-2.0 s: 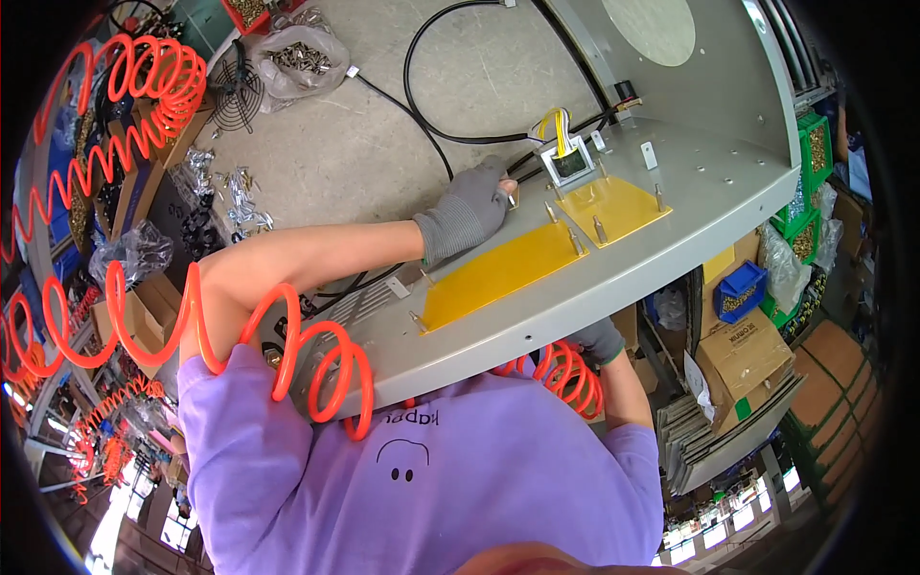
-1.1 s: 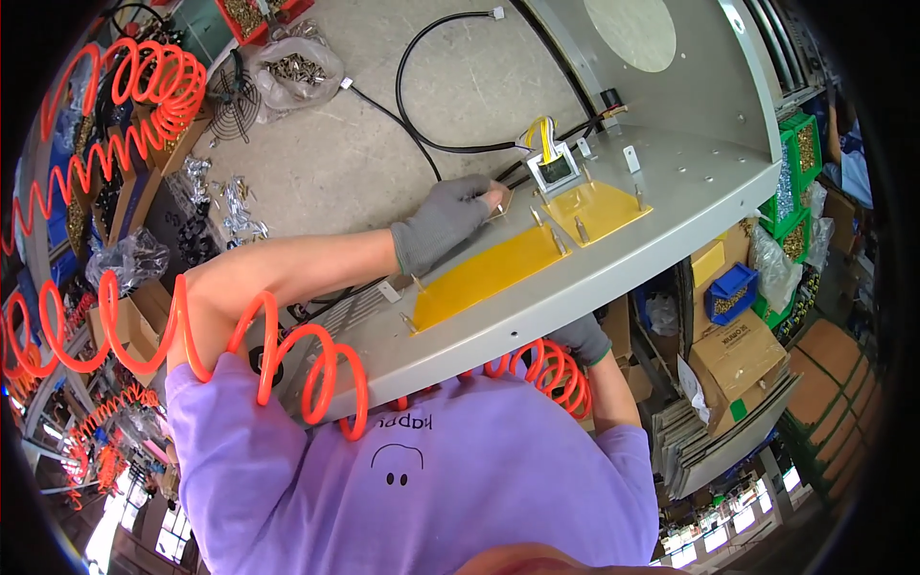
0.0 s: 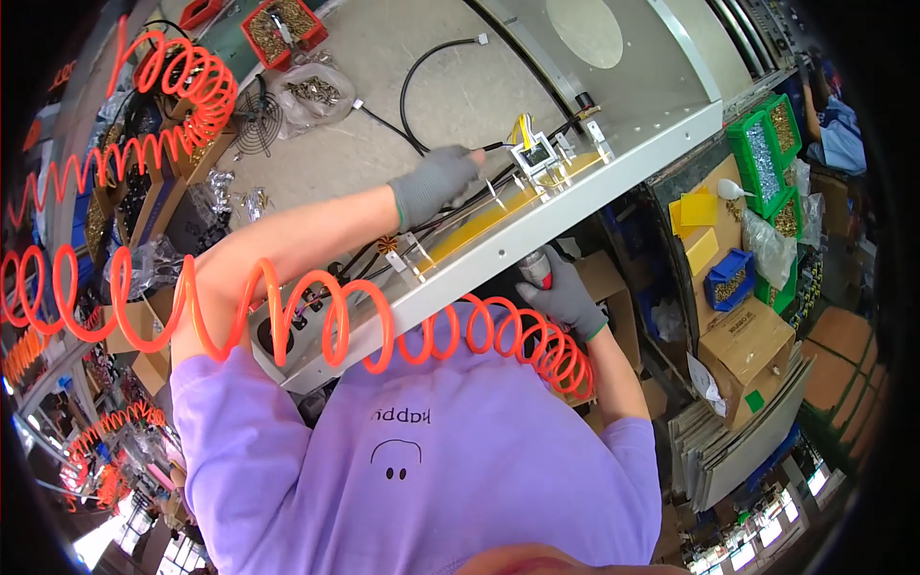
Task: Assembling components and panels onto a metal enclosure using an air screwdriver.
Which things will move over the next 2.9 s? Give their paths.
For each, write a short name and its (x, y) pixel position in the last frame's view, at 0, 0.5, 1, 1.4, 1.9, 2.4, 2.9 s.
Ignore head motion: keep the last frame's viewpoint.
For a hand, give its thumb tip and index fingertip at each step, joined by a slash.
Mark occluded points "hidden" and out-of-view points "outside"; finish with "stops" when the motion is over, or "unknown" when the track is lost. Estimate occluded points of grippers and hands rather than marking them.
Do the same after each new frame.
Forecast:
silver and red air screwdriver: (538, 272) (545, 342) (537, 371) (531, 345) (525, 333) (489, 296) (484, 295)
orange coiled air hose: (338, 316) (306, 349) (351, 418) (357, 343) (350, 346) (345, 323) (322, 312)
left hand: (484, 162)/(478, 177) (440, 130)/(473, 134) (479, 335)/(494, 324) (464, 267)/(479, 271) (458, 273)/(468, 265) (422, 237)/(429, 232) (419, 233)/(429, 227)
right hand: (522, 289)/(529, 253) (556, 360)/(523, 336) (530, 397)/(520, 352) (526, 376)/(520, 338) (523, 365)/(515, 331) (488, 322)/(476, 295) (478, 323)/(471, 293)

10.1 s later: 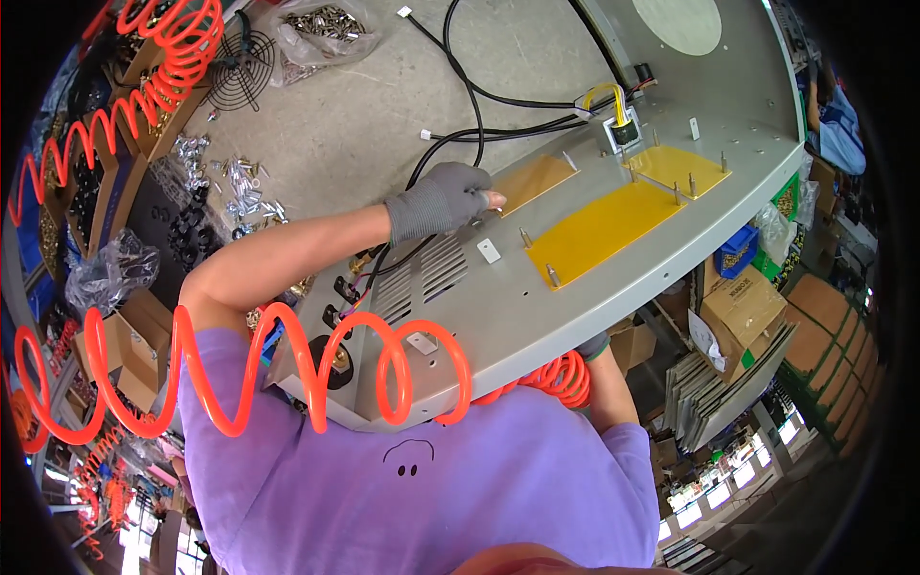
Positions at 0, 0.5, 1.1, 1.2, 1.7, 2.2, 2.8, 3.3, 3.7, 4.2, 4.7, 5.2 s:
silver and red air screwdriver: hidden hidden hidden hidden hidden hidden (530, 270) (537, 305) (516, 350) (519, 368) (533, 366) (541, 335)
orange coiled air hose: hidden (332, 361) (330, 344) (327, 342) (322, 331) (318, 325) (344, 290) (365, 279) (407, 325) (433, 353) (447, 355) (417, 332)
small metal standoff: (499, 208) (501, 207) (497, 206) (496, 205) (497, 207) (496, 206) (477, 197) hidden hidden hidden hidden hidden
left hand: (502, 200)/(477, 209) (508, 201)/(491, 196) (503, 195)/(483, 195) (502, 195)/(482, 195) (497, 194)/(480, 194) (497, 196)/(484, 192) (482, 191)/(465, 191) (330, 161)/(342, 141) (315, 337)/(317, 329) (472, 335)/(481, 331) (500, 327)/(507, 325) (522, 288)/(527, 288)

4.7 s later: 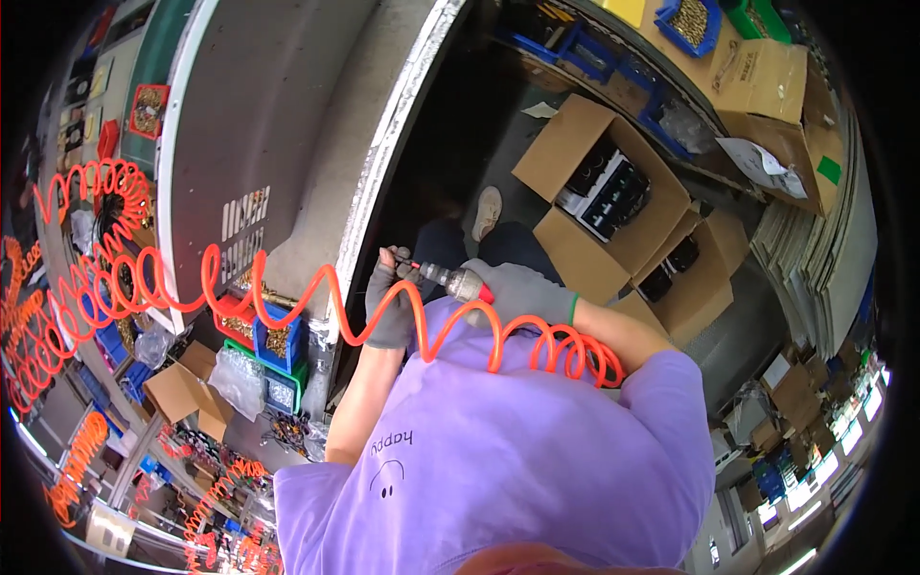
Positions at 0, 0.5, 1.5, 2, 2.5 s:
silver and red air screwdriver: (466, 286) (419, 237) (394, 125) (396, 125) (401, 121)
orange coiled air hose: (316, 295) (261, 276) (257, 291) (255, 293) (239, 318)
left hand: (381, 251)/(399, 248) (332, 197)/(353, 194) (329, 103)/(338, 104) (330, 109)/(335, 107) (310, 281)/(316, 274)
right hand: (470, 319)/(472, 281) (415, 273)/(415, 237) (387, 145)/(396, 127) (391, 144)/(396, 125) (398, 138)/(403, 116)

